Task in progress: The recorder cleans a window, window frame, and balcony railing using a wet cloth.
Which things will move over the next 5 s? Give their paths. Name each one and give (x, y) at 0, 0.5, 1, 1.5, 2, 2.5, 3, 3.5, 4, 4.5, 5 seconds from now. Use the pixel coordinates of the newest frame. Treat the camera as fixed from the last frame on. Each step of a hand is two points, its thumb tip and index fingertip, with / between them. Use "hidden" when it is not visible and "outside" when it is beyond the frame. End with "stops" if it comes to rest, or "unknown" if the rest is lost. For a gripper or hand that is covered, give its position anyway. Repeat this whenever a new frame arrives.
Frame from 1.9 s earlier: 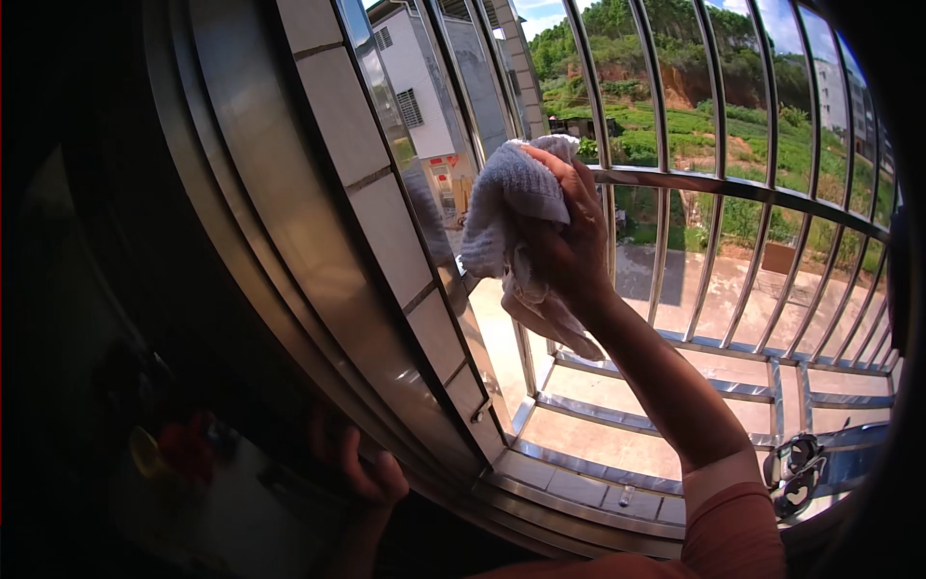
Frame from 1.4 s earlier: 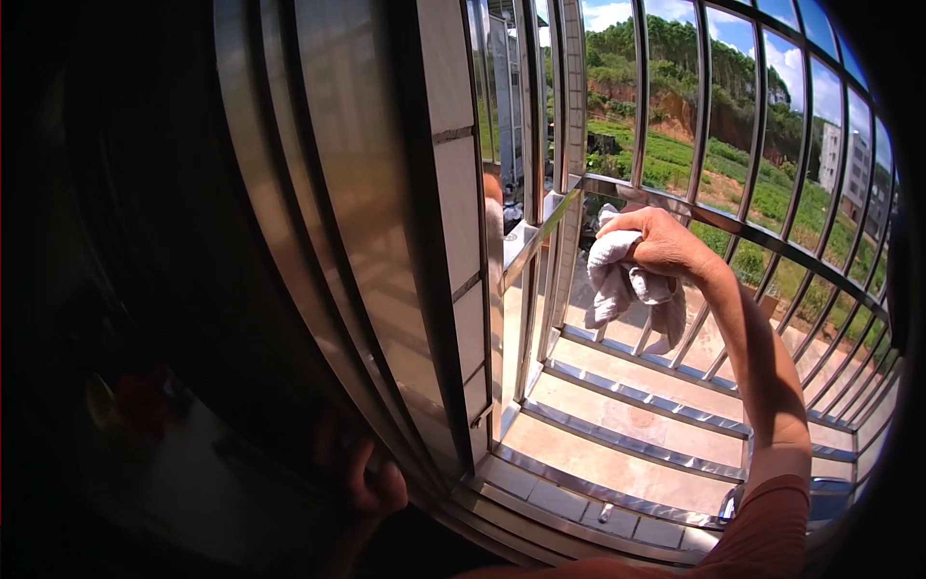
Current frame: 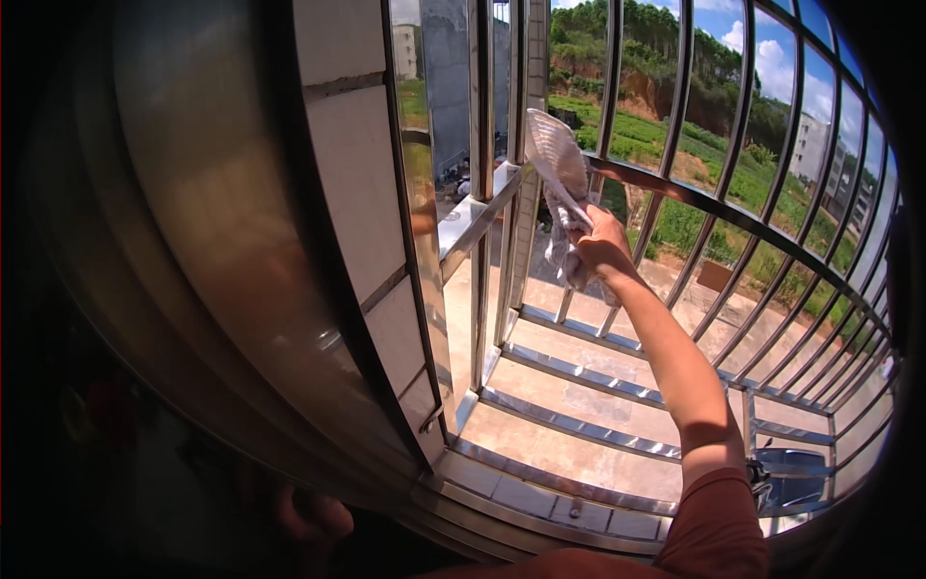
white-grey cleaning cloth: (563, 188) (541, 230) (578, 284) (590, 237) (562, 305) (678, 241) (615, 315) (642, 350) (693, 261) (661, 363) (721, 285)
left hand: (316, 489)/(285, 468) (344, 487)/(303, 498) (330, 489)/(288, 466) (291, 515)/(227, 476) (305, 479)/(272, 473) (285, 493)/(242, 458) (240, 494)/(200, 471) (271, 479)/(233, 442) (294, 462)/(254, 438) (274, 468)/(229, 450) (283, 476)/(241, 446)
right hand: (575, 236)/(574, 210) (512, 255)/(520, 236) (572, 285)/(582, 269) (567, 233)/(584, 220) (560, 310)/(559, 303) (655, 257)/(682, 235) (604, 304)/(621, 294) (666, 352)/(676, 336) (686, 249)/(713, 245) (649, 359)/(671, 351) (733, 257)/(758, 260)

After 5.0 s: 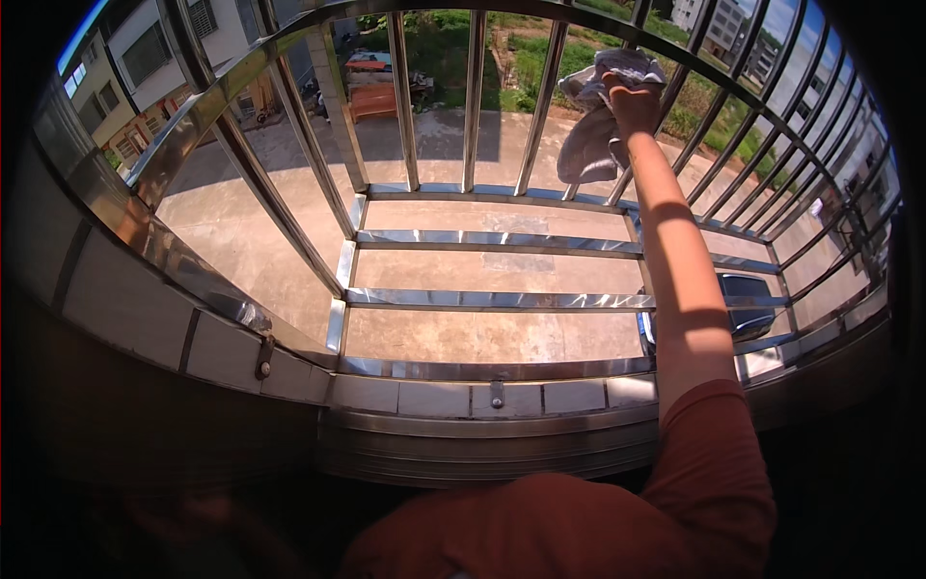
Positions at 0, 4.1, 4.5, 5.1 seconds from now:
white-grey cleaning cloth: (603, 104) (747, 80) (725, 36) (594, 18)
right hand: (612, 72)/(646, 76) (717, 71)/(721, 67) (704, 35)/(701, 27) (606, 16)/(608, 9)

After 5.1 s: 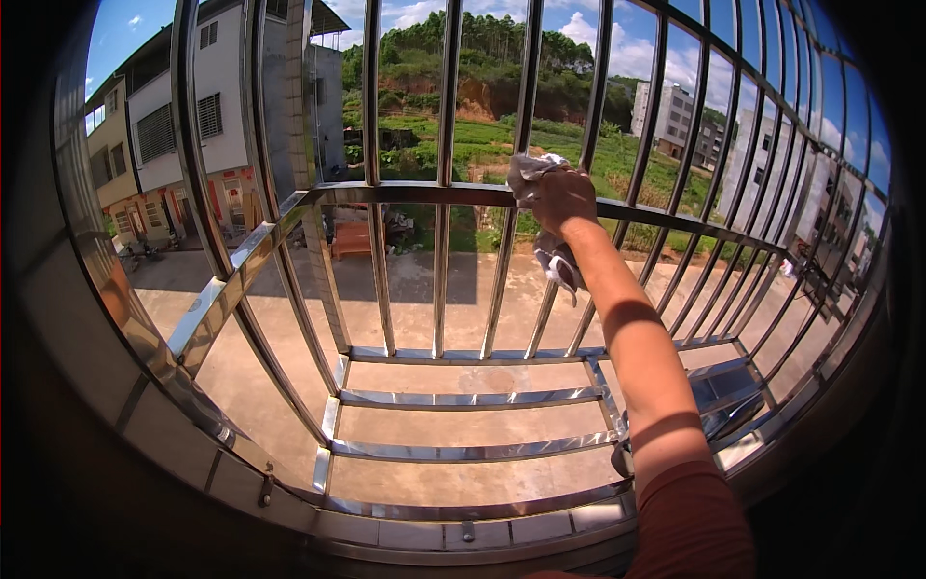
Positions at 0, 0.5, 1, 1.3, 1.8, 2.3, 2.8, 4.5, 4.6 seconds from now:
white-grey cleaning cloth: (538, 195) (504, 184) (487, 77) (449, 59) (503, 178) (530, 145) (480, 314) (299, 235) (398, 257)
left hand: (168, 568)/(149, 551) (177, 568)/(154, 554) (192, 564)/(177, 562) (187, 564)/(171, 564) (176, 570)/(155, 551) (172, 569)/(143, 552) outside/(327, 571) (366, 247)/(368, 229) (366, 277)/(370, 262)
right hand: (548, 193)/(551, 183) (492, 190)/(488, 181) (498, 41)/(520, 18) (429, 50)/(479, 33) (498, 119)/(518, 121) (504, 147)/(525, 146) (492, 314)/(506, 275) (615, 526)/(614, 520) (615, 525)/(614, 519)

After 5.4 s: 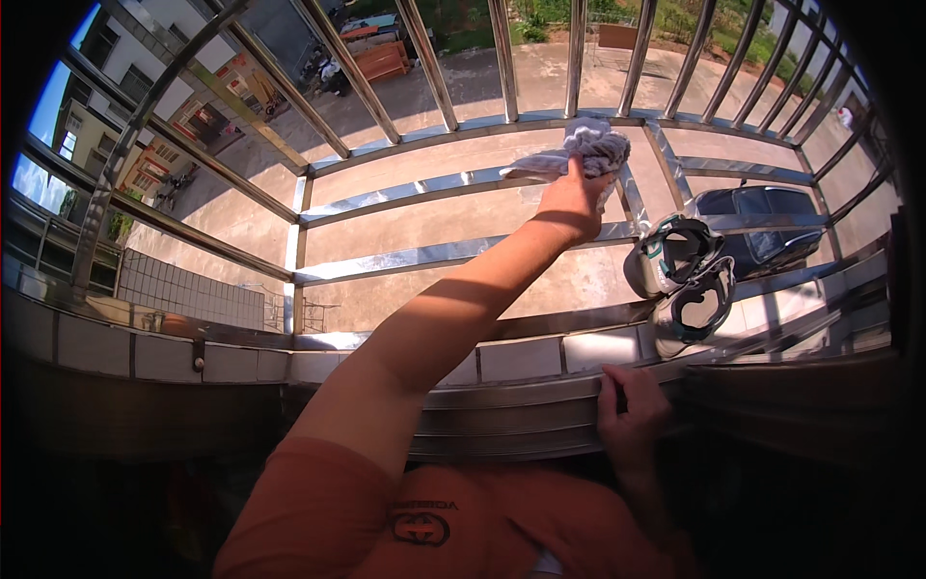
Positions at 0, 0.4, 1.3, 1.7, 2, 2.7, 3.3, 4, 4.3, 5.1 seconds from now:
white-grey cleaning cloth: (590, 151) (581, 160) (616, 205) (442, 221) (324, 242) (508, 214) (372, 324) (321, 238) (401, 245) (299, 315)
left hand: (584, 207)/(600, 176) (549, 196)/(570, 183) (593, 250)/(615, 214) (428, 259)/(441, 224) (340, 279)/(339, 238) (500, 250)/(511, 225) (424, 390)/(370, 333) (336, 414)/(318, 392) (328, 414)/(316, 394) (325, 415)/(318, 399)
right hand: (609, 379)/(609, 371) (619, 379)/(619, 372) (610, 370)/(612, 363) (629, 369)/(626, 360) (614, 368)/(614, 361) (634, 365)/(630, 354) (375, 310)/(381, 277) (299, 236)/(294, 225) (393, 230)/(390, 233) (304, 317)/(286, 316)

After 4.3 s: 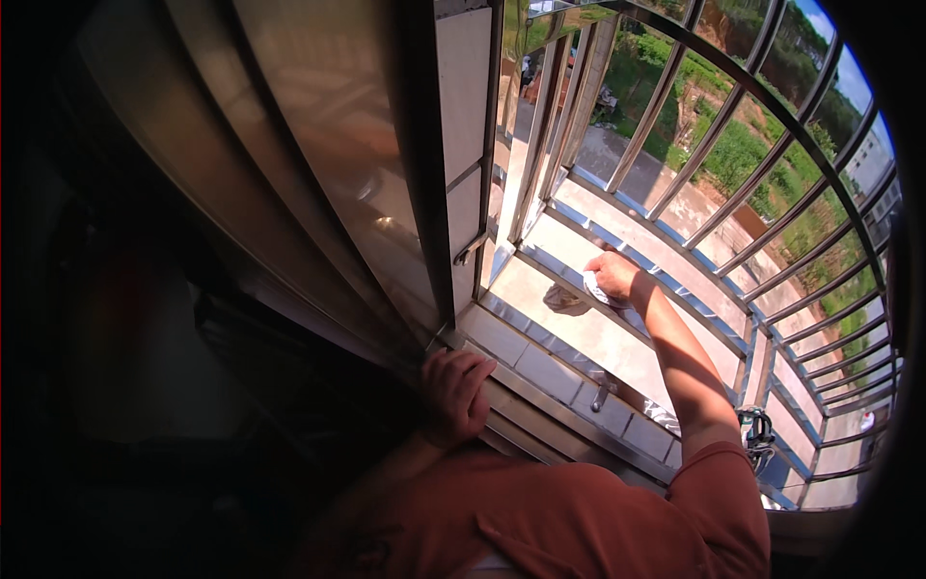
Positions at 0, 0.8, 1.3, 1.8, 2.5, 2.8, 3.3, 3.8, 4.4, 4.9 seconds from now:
white-grey cleaning cloth: (590, 288) (499, 277) (554, 286) (518, 281) (511, 288) (509, 279) (499, 291) (523, 282) (528, 287) (655, 404)
left hand: (477, 386)/(489, 363) (476, 385)/(489, 368) (478, 390)/(492, 371) (478, 384)/(490, 369) (471, 390)/(482, 372) (482, 395)/(495, 380) (477, 392)/(488, 383) (483, 392)/(492, 382) (485, 400)/(496, 387) (474, 391)/(486, 382)
right hand: (598, 274)/(586, 271) (501, 282)/(485, 266) (571, 278)/(559, 256) (535, 281)/(523, 261) (527, 285)/(520, 277) (520, 273)/(510, 261) (514, 284)/(501, 274) (498, 314)/(483, 304) (499, 317)/(493, 305) (656, 415)/(648, 407)

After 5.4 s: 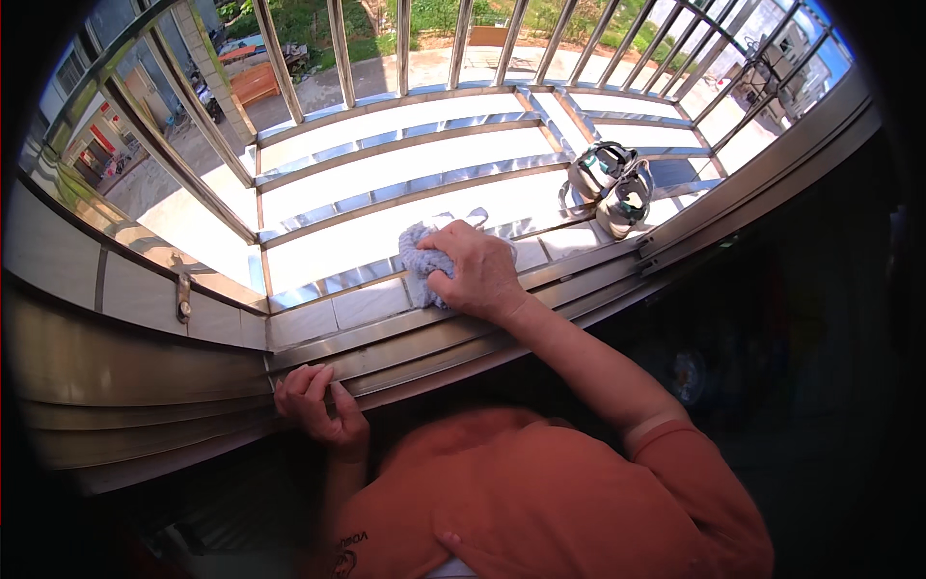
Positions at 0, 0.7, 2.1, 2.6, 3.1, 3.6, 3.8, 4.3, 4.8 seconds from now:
white-grey cleaning cloth: (425, 261) (518, 293) (510, 279) (512, 282) (510, 280) (517, 272) (544, 242) (494, 110) (532, 118)
pair of black sandals with teal trim: (612, 188) (622, 185) (300, 187) stops
left hand: (335, 386)/(329, 366) (594, 218)/(630, 186) (309, 222)/(300, 215) (312, 220)/(303, 203) (316, 209)/(307, 197) (496, 289)/(461, 208) (568, 305)/(532, 211) (499, 109)/(488, 101) (525, 122)/(525, 106)
right hand: (447, 265)/(437, 241) (528, 315)/(528, 272) (546, 308)/(538, 275) (545, 309)/(537, 274) (545, 307)/(536, 273) (560, 287)/(551, 253) (569, 248)/(549, 211) (583, 293)/(583, 271) (580, 297)/(576, 277)

